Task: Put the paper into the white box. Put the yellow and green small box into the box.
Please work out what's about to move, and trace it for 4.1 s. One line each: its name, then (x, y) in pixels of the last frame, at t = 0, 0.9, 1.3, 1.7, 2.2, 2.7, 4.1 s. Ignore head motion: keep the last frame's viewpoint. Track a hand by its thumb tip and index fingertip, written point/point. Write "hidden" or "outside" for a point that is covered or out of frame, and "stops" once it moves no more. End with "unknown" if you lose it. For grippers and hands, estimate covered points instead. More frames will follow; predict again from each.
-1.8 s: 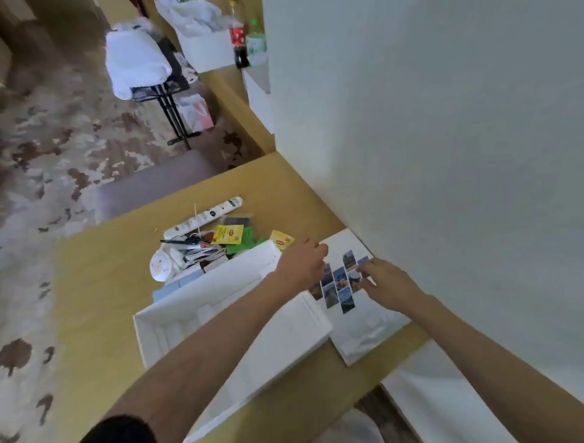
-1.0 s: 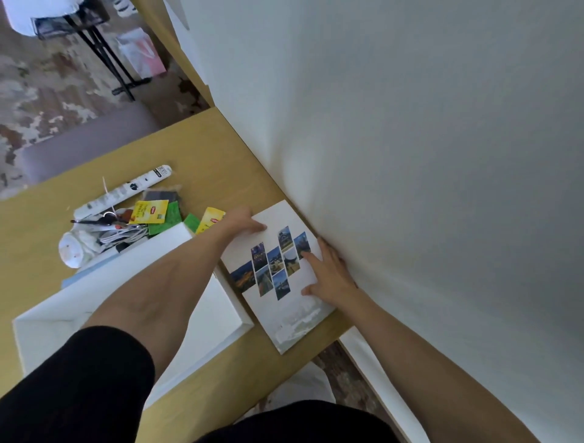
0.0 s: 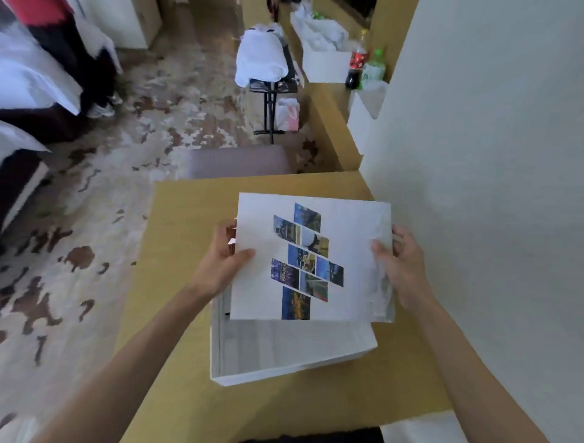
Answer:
white paper booklet with photos: (310, 258) (287, 317) stops
yellow tea packet: (348, 253) (348, 253) (348, 253) (348, 253) (344, 255) (354, 280) (330, 327)
green tea packet: (320, 250) (320, 250) (320, 250) (320, 250) (320, 250) (326, 257) (314, 329)
left hand: (252, 247)/(241, 226) (226, 291)/(241, 276) (264, 341)/(260, 284) (267, 305)/(265, 285) (297, 240)/(298, 243) (321, 254)/(327, 236) (278, 312)/(295, 309)
right hand: (371, 241)/(383, 229) (323, 286)/(322, 275) (311, 322)/(298, 284) (312, 285)/(303, 272) (342, 264)/(334, 252) (350, 277)/(350, 265) (324, 321)/(318, 313)

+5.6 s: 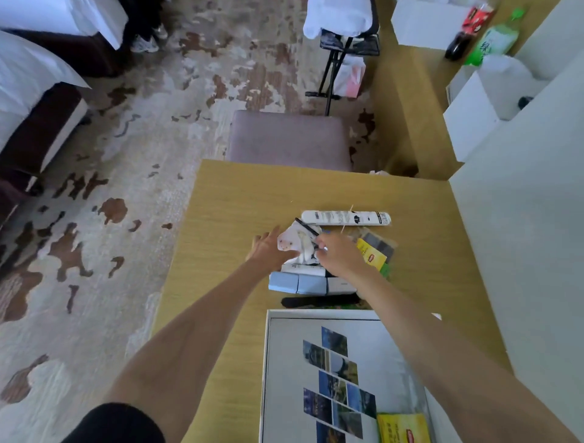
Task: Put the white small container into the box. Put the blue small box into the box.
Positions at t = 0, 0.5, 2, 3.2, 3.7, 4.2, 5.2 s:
small white round container: (290, 240) (262, 244) (304, 356) (306, 351) stops
small light blue box: (284, 282) (284, 282) (284, 282) (284, 282) (284, 283) (271, 287) (328, 435)
small light blue box: (312, 285) (312, 285) (312, 285) (312, 285) (313, 287) (307, 286) (366, 424)
left hand: (296, 253)/(278, 227) (261, 242)/(255, 240) (308, 371)/(298, 340) (253, 315)/(260, 318) (277, 290)/(281, 268) (273, 296)/(267, 279) outside/(313, 424)
right hand: (322, 249)/(319, 251) (301, 249)/(295, 230) (295, 421)/(303, 329) (326, 339)/(332, 336) (323, 283)/(328, 285) (311, 292)/(311, 277) outside/(379, 427)

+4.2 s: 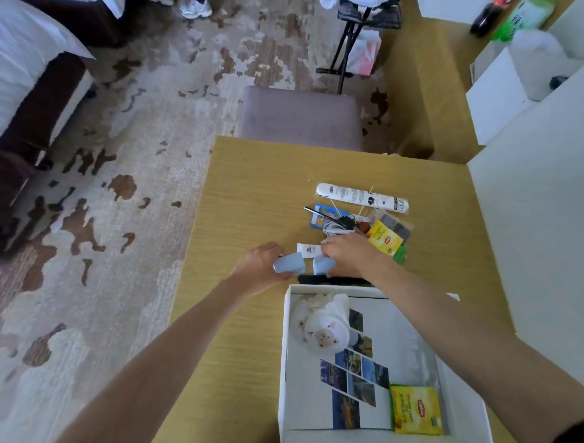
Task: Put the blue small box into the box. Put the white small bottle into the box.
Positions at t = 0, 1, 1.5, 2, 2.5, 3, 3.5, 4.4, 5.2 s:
small light blue box: (289, 264) (344, 397) (322, 407) (308, 412) stops
small light blue box: (323, 265) (380, 391) (350, 404) (342, 412) (346, 417) stops
small white tube with black cap: (309, 250) (309, 250) (309, 250) (309, 250) (309, 250) (327, 251) (327, 253) (348, 374) (347, 377)
small white box: (358, 264) (358, 264) (358, 264) (358, 264) (358, 264) (359, 266) (354, 263) (390, 414) (383, 418)
left hand: (291, 273)/(285, 256) (334, 421)/(333, 390) (314, 408)/(313, 384) (306, 398)/(310, 388) (315, 295)/(329, 287) (322, 259)/(317, 242) (320, 261)/(326, 239) (350, 400)/(349, 368) (342, 394)/(348, 368)
right hand: (328, 271)/(328, 256) (398, 429)/(395, 395) (352, 434)/(351, 407) (350, 427)/(336, 407) (413, 321)/(401, 311) (377, 269)/(369, 262) (361, 266)/(367, 262) (400, 438)/(405, 415) (407, 423)/(377, 404)

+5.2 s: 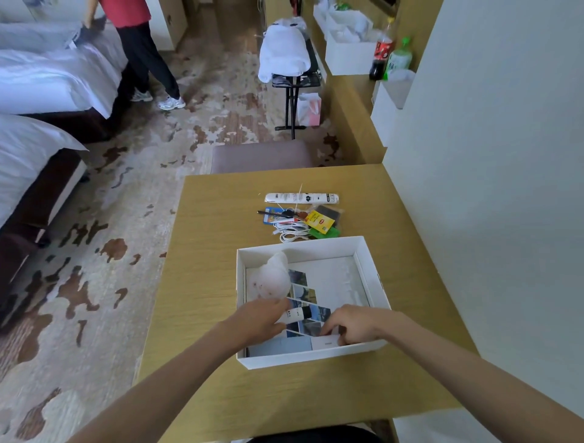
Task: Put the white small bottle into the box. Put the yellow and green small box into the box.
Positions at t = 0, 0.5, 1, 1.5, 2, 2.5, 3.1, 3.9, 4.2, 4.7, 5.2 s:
small white tube with black cap: (293, 315) (288, 324) (275, 315) stops
yellow tea packet: (319, 221) (319, 221) (319, 221) (317, 223) (342, 217) (369, 217) (324, 258) (355, 329) stops
green tea packet: (327, 233) (327, 233) (327, 233) (327, 233) (329, 233) (336, 211) (314, 252) hidden hidden (375, 323) (375, 323)
left hand: (287, 322)/(291, 306) (271, 321)/(274, 311) (272, 265)/(274, 263) (282, 224)/(285, 227) (311, 231)/(322, 222) (329, 211)/(330, 212) (332, 262)/(331, 256) (338, 322)/(337, 314) (338, 324)/(337, 315) (311, 260)/(319, 263) (290, 227)/(287, 215)
right hand: (342, 337)/(321, 333) (347, 318)/(328, 308) (319, 257)/(312, 244) (313, 225)/(315, 213) (349, 213)/(347, 217) (376, 212)/(371, 217) (332, 253)/(328, 255) (355, 320)/(347, 310) (357, 320)/(360, 312) (348, 237)/(341, 237) (321, 220)/(320, 204)

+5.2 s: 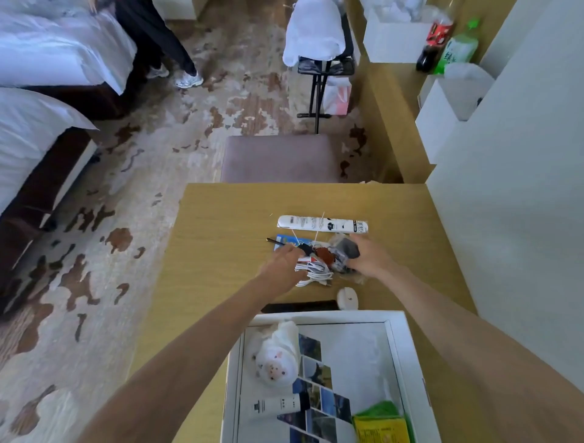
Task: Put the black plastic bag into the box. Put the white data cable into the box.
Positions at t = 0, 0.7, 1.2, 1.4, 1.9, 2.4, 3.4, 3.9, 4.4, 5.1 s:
black adapter in plastic bag: (345, 251) (349, 261) (404, 250) (416, 296) (374, 335) (360, 362) stops
small red toothpaste tube: (299, 259) (295, 253) (309, 314) (326, 383) (326, 406) (289, 427) stops
coiled white data cable: hidden (310, 264) (310, 264) (310, 264) (310, 264) (310, 264) (310, 264) (308, 270) (350, 266) (373, 298)
coiled white data cable: (316, 273) (316, 273) (316, 273) (316, 273) (316, 273) (316, 273) (316, 273) (316, 273) (312, 289) (315, 263)
left hand: (305, 272)/(303, 253) (289, 260)/(291, 261) (305, 329)/(311, 323) (318, 391)/(324, 382) (320, 410)/(324, 399) (301, 410)/(301, 401) (269, 316)/(276, 311) (280, 271)/(285, 271) (301, 267)/(308, 263) (312, 278)/(303, 274)
right hand: (345, 264)/(345, 241) (340, 277)/(357, 252) (396, 271)/(415, 246) (421, 334)/(426, 294) (369, 369)/(378, 334) (374, 347)/(367, 329) (332, 286)/(334, 285) (318, 270)/(318, 273) (359, 263)/(354, 265) (400, 306)/(394, 306)

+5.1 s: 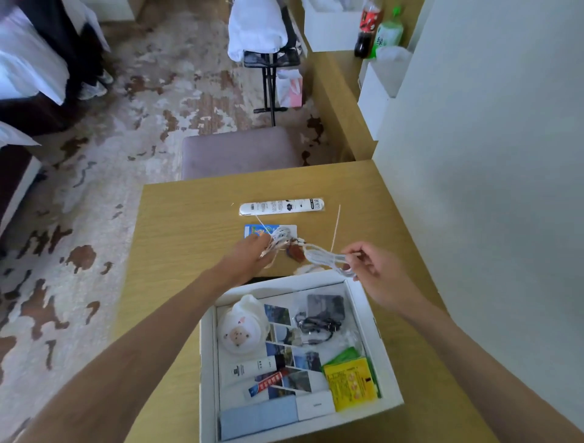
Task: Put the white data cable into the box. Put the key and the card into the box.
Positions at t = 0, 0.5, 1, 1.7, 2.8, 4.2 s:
coiled white data cable: (327, 258) (271, 307) (282, 301) (299, 316) (281, 305) (273, 303)
coiled white data cable: (276, 240) (225, 273) (265, 314) (293, 310) (275, 313) (283, 315)
keys with black fob and brown tag: (294, 251) (294, 251) (294, 251) (294, 251) (294, 251) (271, 247)
left hand: (273, 252)/(266, 250) (234, 290)/(229, 291) (249, 334)/(253, 320) (272, 337)/(288, 314) (273, 318)/(266, 312) (271, 255)/(267, 239)
right hand: (346, 257)/(340, 258) (286, 307)/(279, 304) (310, 311)/(284, 294) (313, 322)/(308, 312) (293, 324)/(285, 307) (282, 243)/(277, 237)

